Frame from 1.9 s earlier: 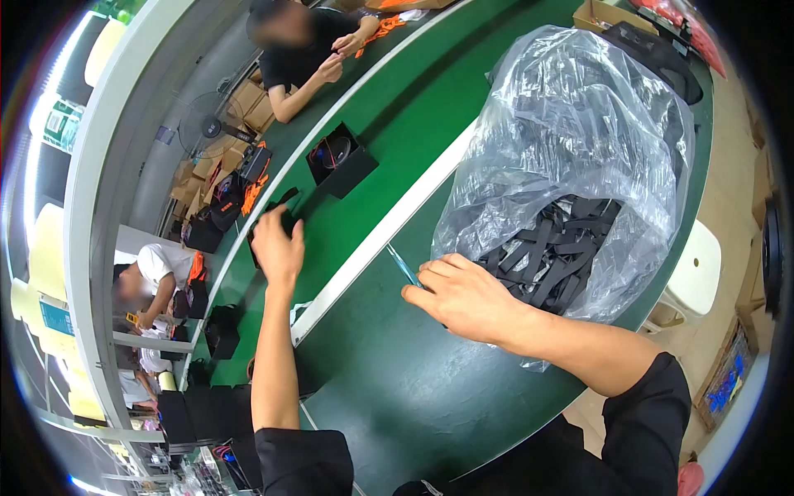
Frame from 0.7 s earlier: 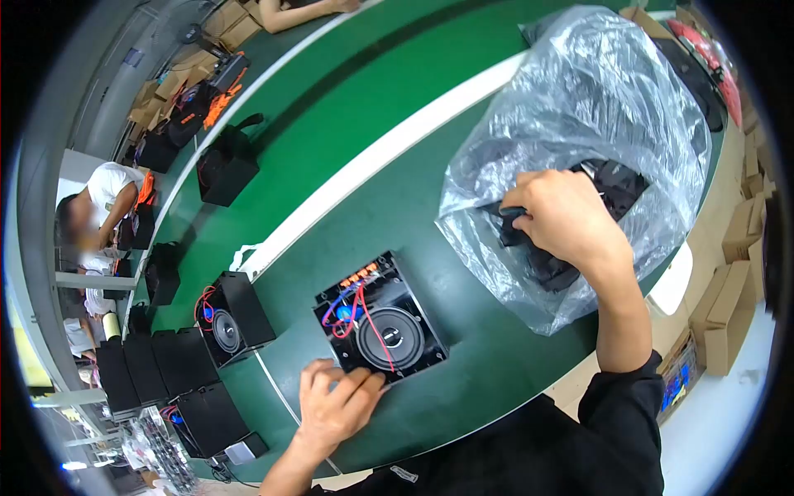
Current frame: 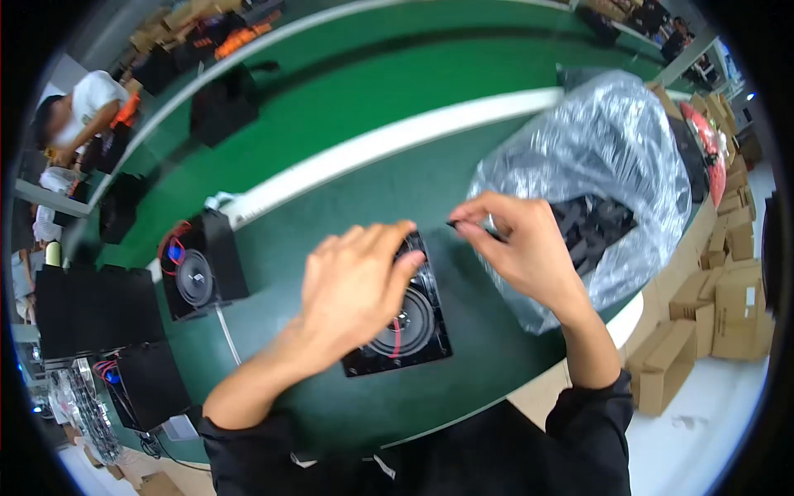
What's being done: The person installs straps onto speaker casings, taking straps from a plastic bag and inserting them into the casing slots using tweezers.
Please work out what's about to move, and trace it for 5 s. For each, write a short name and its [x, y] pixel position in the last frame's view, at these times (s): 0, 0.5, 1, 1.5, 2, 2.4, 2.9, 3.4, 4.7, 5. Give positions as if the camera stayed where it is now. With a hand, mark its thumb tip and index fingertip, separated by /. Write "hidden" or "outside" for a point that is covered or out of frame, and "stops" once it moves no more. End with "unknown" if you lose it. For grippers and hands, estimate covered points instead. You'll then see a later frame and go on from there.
teal tweezers: [494, 228] [470, 256] [463, 283] [474, 279] [479, 273] [478, 265] [505, 238] [460, 252] [505, 231] [474, 257]
black speaker casing: [397, 310] [371, 314] [373, 317] [398, 319] [399, 323] [407, 328] [408, 342] [394, 283] [394, 290] [394, 290]
black fabric strap: [459, 224] [423, 245] [423, 255] hidden hidden hidden [424, 245] [414, 243] [422, 245] [439, 251]
left hand: [417, 261]/[405, 228] [385, 273]/[385, 235] [394, 274]/[397, 237] [414, 283]/[421, 250] [417, 289]/[417, 255] [415, 293]/[412, 258] [398, 291]/[408, 253] [399, 296]/[397, 261] [407, 301]/[403, 271] [408, 308]/[393, 277]
right hand: [467, 235]/[463, 222] [429, 248]/[425, 240] [446, 257]/[430, 249] [462, 266]/[451, 259] [462, 274]/[446, 264] [460, 267]/[442, 257] [510, 218]/[489, 225] [436, 275]/[465, 259] [534, 215]/[519, 231] [450, 271]/[456, 256]

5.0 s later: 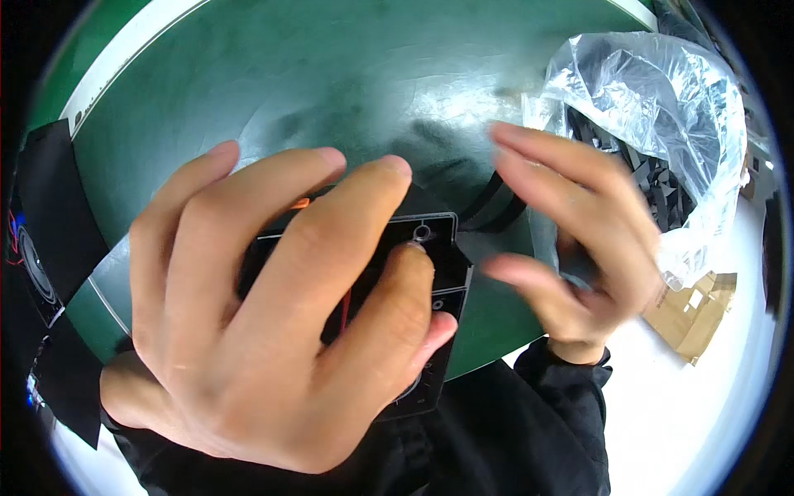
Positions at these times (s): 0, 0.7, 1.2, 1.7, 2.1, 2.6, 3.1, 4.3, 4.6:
teal tweezers: [576, 265] hidden hidden [689, 352] [552, 336] [527, 230] [517, 225] [500, 203] [633, 275]
black speaker casing: [372, 298] [398, 365] outside [368, 464] [357, 378] [338, 305] [354, 316] [405, 428] outside
black fabric strap: [494, 208] [502, 199] outside [553, 472] [533, 429] [518, 344] [499, 272] [594, 471] outside
left hand: [398, 327]/[370, 257] [409, 303]/[406, 251] [459, 464]/[395, 465] [343, 392]/[346, 428] [319, 372]/[340, 408] [334, 393]/[327, 408] [367, 425]/[366, 442] [476, 382]/[452, 317] [396, 468]/[345, 464]
right hand: [514, 275]/[524, 226] [501, 195]/[519, 187] [607, 225]/[627, 181] [664, 371]/[681, 343] [501, 347]/[516, 374] [483, 268]/[502, 280] [484, 261]/[498, 283] [480, 258]/[487, 268] [536, 327]/[630, 272]

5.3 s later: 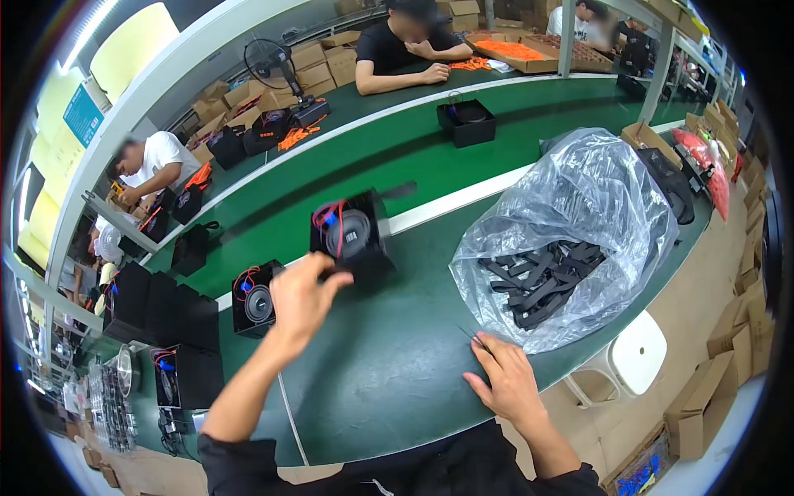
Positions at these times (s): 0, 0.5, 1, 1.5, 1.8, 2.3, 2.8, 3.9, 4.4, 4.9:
teal tweezers: [479, 345] [496, 355] [524, 364] [498, 310] [489, 289] [508, 265] [510, 256] [529, 278] [483, 303] [449, 288]
black speaker casing: [351, 236] [347, 181] [326, 185] [326, 185] [326, 185] [326, 185] [326, 185] hidden hidden hidden
black speaker casing: [466, 123] [466, 123] [466, 123] [466, 123] [466, 123] [444, 127] [414, 206] [408, 361] stops
black speaker casing: [257, 299] [257, 299] [262, 301] [270, 313] stops
black fabric strap: [398, 191] [367, 149] [358, 151] [350, 153] [344, 155] [344, 155] [344, 155] hidden hidden hidden
black fabric strap: hidden hidden hidden hidden hidden hidden hidden [522, 280] [448, 298] [430, 298]
left hand: [349, 279]/[329, 270] [335, 199]/[324, 192] [267, 255]/[264, 261] [299, 221]/[292, 228] [426, 159]/[423, 144] [435, 149]/[432, 136] [380, 281]/[378, 267] [407, 387]/[415, 372] [395, 374]/[396, 359] [410, 397]/[404, 364]
right hand: [468, 377]/[476, 344] [496, 378]/[487, 366] [485, 360]/[487, 359] [482, 307]/[469, 291] [477, 276]/[462, 265] [492, 254]/[490, 235] [509, 265]/[509, 249] [528, 277]/[526, 270] [471, 296]/[480, 290] [440, 305]/[431, 291]

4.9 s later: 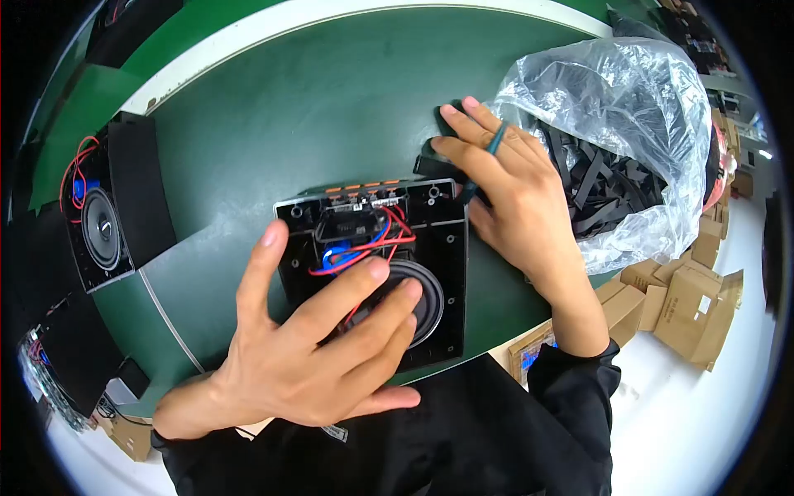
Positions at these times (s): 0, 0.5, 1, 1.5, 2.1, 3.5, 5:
teal tweezers: [488, 155] [484, 158] [496, 218] [489, 217] [496, 193] [499, 205] [486, 238]
black speaker casing: [376, 273] [377, 266] [362, 262] [353, 274] [355, 262] [358, 256] hidden
black fabric strap: [440, 161] [437, 148] [456, 152] [476, 157] [444, 196] [456, 201] hidden
left hand: [415, 394]/[393, 320] [407, 280]/[412, 219] [381, 301]/[368, 253] [377, 304]/[360, 265] [383, 266]/[380, 242] [395, 271]/[392, 239] [348, 241]/[347, 227]
right hand: [457, 179]/[451, 150] [455, 178]/[440, 143] [439, 227]/[442, 206] [437, 226]/[438, 209] [440, 219]/[449, 197] [451, 240]/[473, 210] [436, 254]/[433, 225]

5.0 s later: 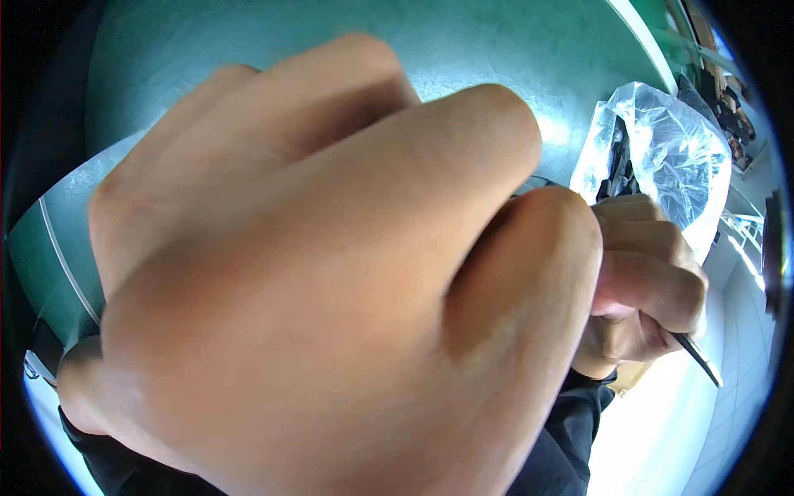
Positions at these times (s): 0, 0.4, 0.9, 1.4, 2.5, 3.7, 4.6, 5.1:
teal tweezers: [670, 329] [598, 239] [633, 261] [588, 245] [594, 362] [632, 188] [681, 201] [611, 163]
black speaker casing: hidden [460, 219] [458, 261] [445, 266] hidden hidden hidden hidden
black speaker casing: hidden hidden hidden hidden hidden hidden [290, 179] [360, 281]
black fabric strap: hidden [579, 199] [590, 193] [562, 220] hidden hidden hidden hidden
black fabric strap: hidden hidden hidden hidden hidden hidden [668, 196] [576, 156]
left hand: [435, 234]/[446, 208] [438, 259]/[458, 239] [445, 319]/[498, 234] [431, 318]/[486, 224] unknown
right hand: [552, 291]/[597, 268] [629, 262]/[618, 221] [684, 340]/[617, 275] [544, 252]/[558, 209] [611, 316]/[632, 335] [628, 202]/[638, 201] [670, 211]/[665, 187] [593, 168]/[568, 134]

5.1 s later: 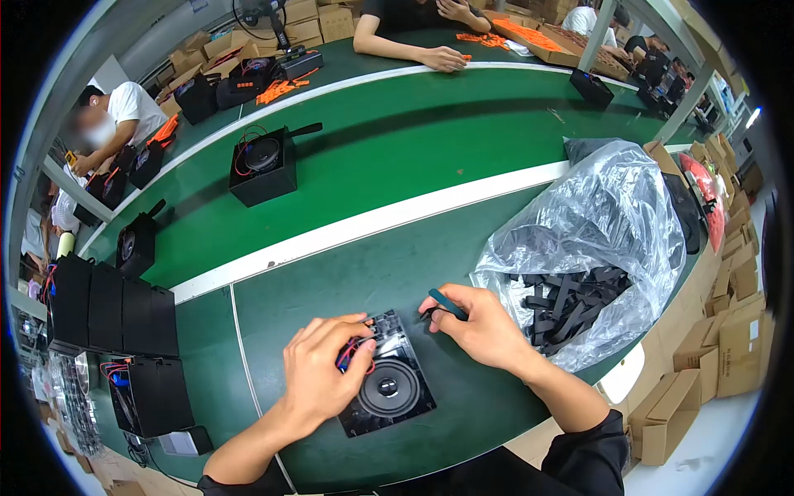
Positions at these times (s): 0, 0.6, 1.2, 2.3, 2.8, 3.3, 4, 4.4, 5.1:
teal tweezers: [449, 305] [468, 314] [463, 328] [519, 261] [456, 348] [483, 312] [467, 325] [463, 327] [473, 323]
black speaker casing: [380, 374] [403, 382] [408, 382] [402, 376] [401, 383] [403, 381] [402, 372] [408, 379] [425, 377]
black fabric strap: [429, 315] [439, 310] [436, 319] [466, 286] [429, 303] [447, 300] [439, 320] [445, 315] hidden
left hand: [368, 344]/[364, 334] [397, 345]/[392, 338] [400, 350]/[397, 337] [434, 314]/[434, 287] [417, 305]/[406, 308] [420, 349]/[410, 309] [404, 337]/[409, 302] [409, 346]/[410, 313] [404, 353]/[403, 321]
right hand: [433, 315]/[428, 310] [441, 317]/[438, 309] [441, 323]/[440, 311] [499, 275]/[496, 261] [456, 324]/[434, 292] [455, 309]/[449, 293] [450, 321]/[440, 310] [453, 326]/[445, 315] [454, 326]/[448, 317]

